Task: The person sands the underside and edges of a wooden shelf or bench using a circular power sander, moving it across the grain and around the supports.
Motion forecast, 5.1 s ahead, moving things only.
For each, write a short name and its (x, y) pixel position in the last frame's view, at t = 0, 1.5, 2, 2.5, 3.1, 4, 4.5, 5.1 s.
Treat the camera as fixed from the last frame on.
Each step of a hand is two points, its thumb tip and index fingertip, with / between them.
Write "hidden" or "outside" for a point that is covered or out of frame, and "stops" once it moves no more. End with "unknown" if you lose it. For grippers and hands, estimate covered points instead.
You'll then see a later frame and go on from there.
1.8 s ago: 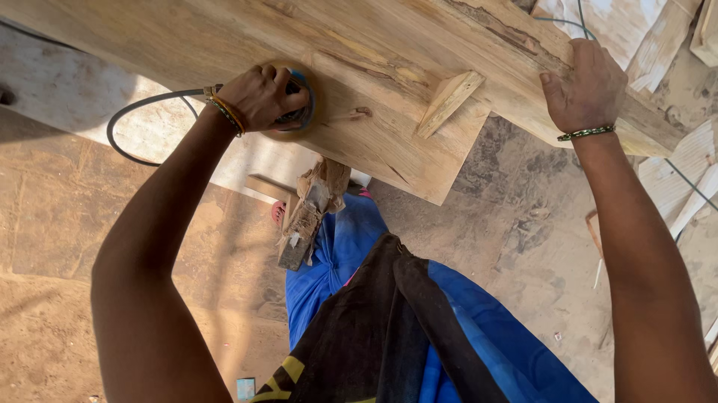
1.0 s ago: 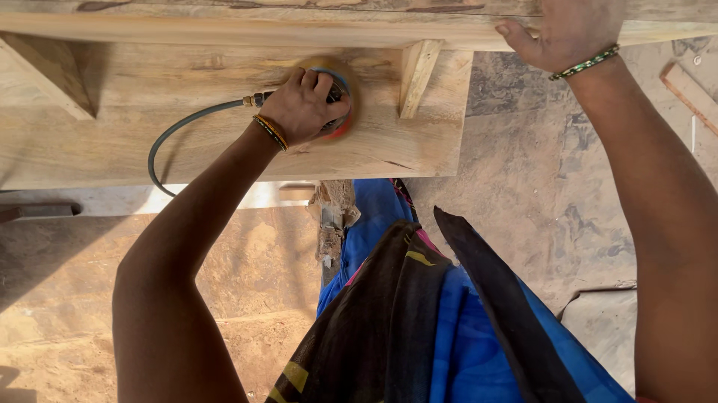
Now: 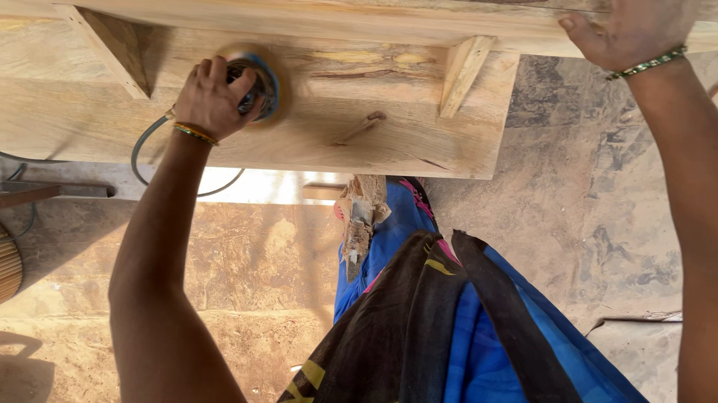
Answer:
circular power sander with air hose: (249, 85) (381, 140) (430, 146) (437, 129) (463, 105) (463, 106) (455, 152) (463, 159)
left hand: (260, 102)/(248, 73) (397, 160)/(399, 144) (443, 161)/(451, 151) (435, 156)/(443, 140) (459, 124)/(460, 109) (463, 128)/(459, 121) (462, 168)/(464, 158) (470, 172)/(472, 159)

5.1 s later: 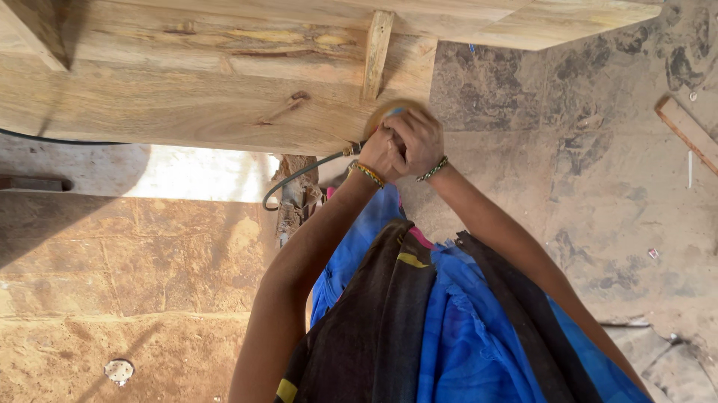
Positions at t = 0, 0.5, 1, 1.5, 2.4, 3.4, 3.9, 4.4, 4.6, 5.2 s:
circular power sander with air hose: (399, 134) (420, 102) (420, 89) (419, 121) (414, 136) (347, 114) (286, 102) (234, 79) (219, 75) (286, 62)
left hand: (413, 152)/(415, 138) (436, 117)/(432, 111) (440, 110)/(435, 98) (435, 142)/(434, 132) (436, 163)/(437, 151) (372, 139)/(369, 129) (303, 124)/(299, 106) (260, 98)/(246, 88) (247, 90)/(232, 84) (314, 84)/(299, 60)
right hand: (385, 140)/(387, 124) (408, 103)/(413, 89) (404, 92)/(409, 78) (406, 129)/(408, 114) (397, 145)/(402, 128) (325, 128)/(333, 115) (248, 124)/(261, 110) (193, 99)/(202, 84) (176, 88)/(187, 76) (249, 72)/(256, 59)

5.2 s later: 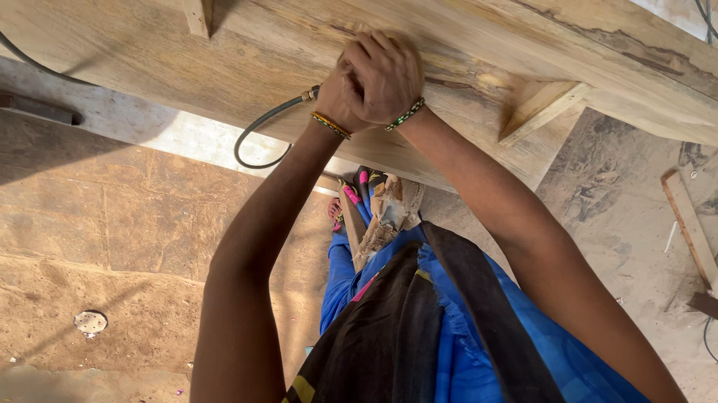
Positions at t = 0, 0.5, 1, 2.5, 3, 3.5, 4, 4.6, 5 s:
circular power sander with air hose: (377, 72) (445, 92) (476, 96) (275, 10) (368, 47) (462, 72) (485, 88) (355, 58) (323, 50)
left hand: (391, 99)/(383, 70) (441, 125)/(438, 93) (474, 126)/(481, 96) (306, 43)/(290, 27) (387, 77)/(381, 54) (469, 102)/(470, 80) (483, 119)/(479, 93) (380, 86)/(375, 62) (348, 69)/(338, 44)
right hand: (343, 76)/(353, 63) (415, 94)/(425, 81) (454, 93)/(463, 80) (241, 6)/outside (335, 38)/(348, 30) (434, 63)/(450, 55) (448, 76)/(464, 71) (327, 53)/(339, 39) (284, 36)/(293, 23)

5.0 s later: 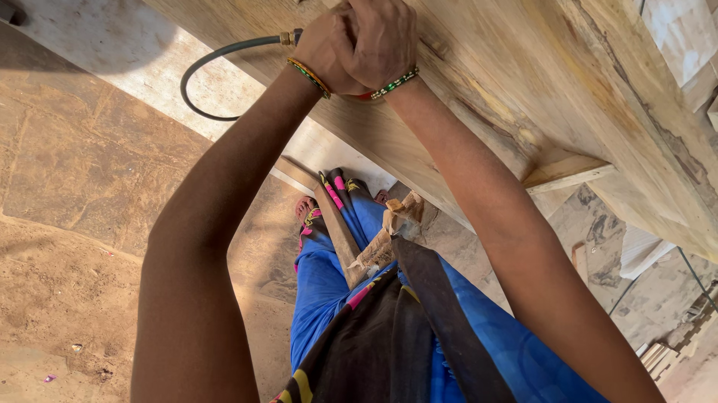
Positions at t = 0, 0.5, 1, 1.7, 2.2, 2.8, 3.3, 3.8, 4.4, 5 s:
circular power sander with air hose: (365, 47) (400, 107) (471, 156) (429, 134) (314, 49) (355, 91) (464, 155) (462, 162) (493, 184) (532, 178)
left hand: (380, 73)/(377, 45) (391, 136)/(398, 105) (454, 177)/(460, 155) (429, 166)/(439, 143) (327, 84)/(321, 58) (367, 128)/(368, 102) (458, 178)/(462, 164) (456, 177)/(462, 161) (485, 196)/(489, 183) (516, 188)/(516, 176)
right hand: (335, 20)/(348, 10) (367, 99)/(379, 85) (447, 149)/(460, 134) (409, 129)/(417, 122) (276, 35)/(289, 21) (327, 82)/(341, 73) (452, 151)/(460, 144) (457, 161)/(463, 153) (497, 183)/(503, 177) (540, 177)/(544, 172)

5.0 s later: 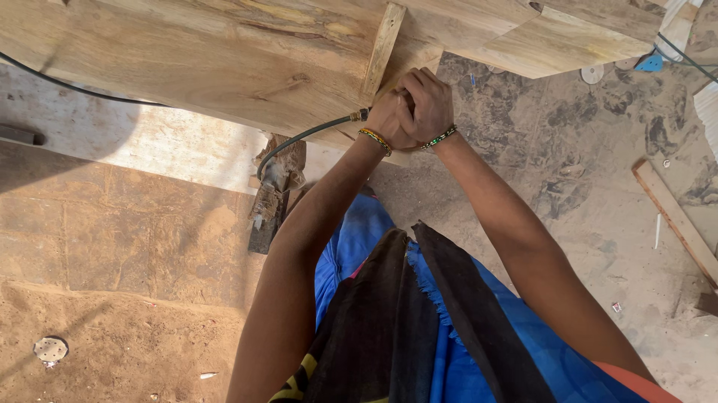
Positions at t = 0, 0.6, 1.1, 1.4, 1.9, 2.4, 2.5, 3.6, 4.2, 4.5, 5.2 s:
circular power sander with air hose: (415, 105) (424, 86) (416, 100) (399, 122) (321, 161) (281, 87) (283, 89) (295, 105) (289, 107) (250, 106) (188, 136)
left hand: (421, 124)/(418, 112) (433, 110)/(428, 95) (425, 121)/(426, 98) (409, 145)/(410, 125) (330, 167)/(320, 132) (302, 95)/(272, 54) (301, 92)/(271, 58) (298, 111)/(278, 90) (302, 115)/(266, 76) (267, 112)/(224, 82) (210, 141)/(169, 122)
right hand: (400, 99)/(404, 93) (417, 79)/(422, 69) (404, 93)/(410, 85) (383, 118)/(390, 110) (331, 181)/(335, 159) (417, 277)/(428, 277) (419, 282)/(428, 285) (406, 325)/(408, 323) (429, 263)/(429, 262) (358, 189)/(368, 162) (307, 158)/(315, 115)

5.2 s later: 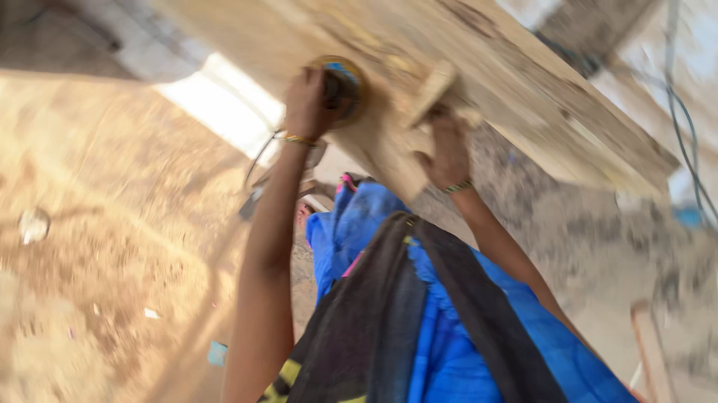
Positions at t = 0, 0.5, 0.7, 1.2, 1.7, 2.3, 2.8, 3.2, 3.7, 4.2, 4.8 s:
circular power sander with air hose: (333, 90) (409, 78) (409, 61) (443, 49) (343, 44) (353, 59) (454, 68) (444, 49) (452, 40) stops
left hand: (347, 102)/(327, 71) (421, 75)/(410, 43) (427, 60)/(414, 19) (467, 50)/outside (357, 37)/(335, 9) (369, 62)/(343, 30) (460, 86)/(447, 60) (453, 66)/(434, 48) (458, 61)/(441, 38) stops
right hand: (413, 153)/(436, 121) (378, 151)/(398, 122) (385, 153)/(404, 126) (392, 163)/(402, 132) (398, 150)/(401, 120) (612, 79)/(632, 47) (649, 34)/(659, 31) (639, 38)/(650, 41) (636, 40)/(646, 45) (642, 42)/(652, 50) (640, 27)/(653, 41)

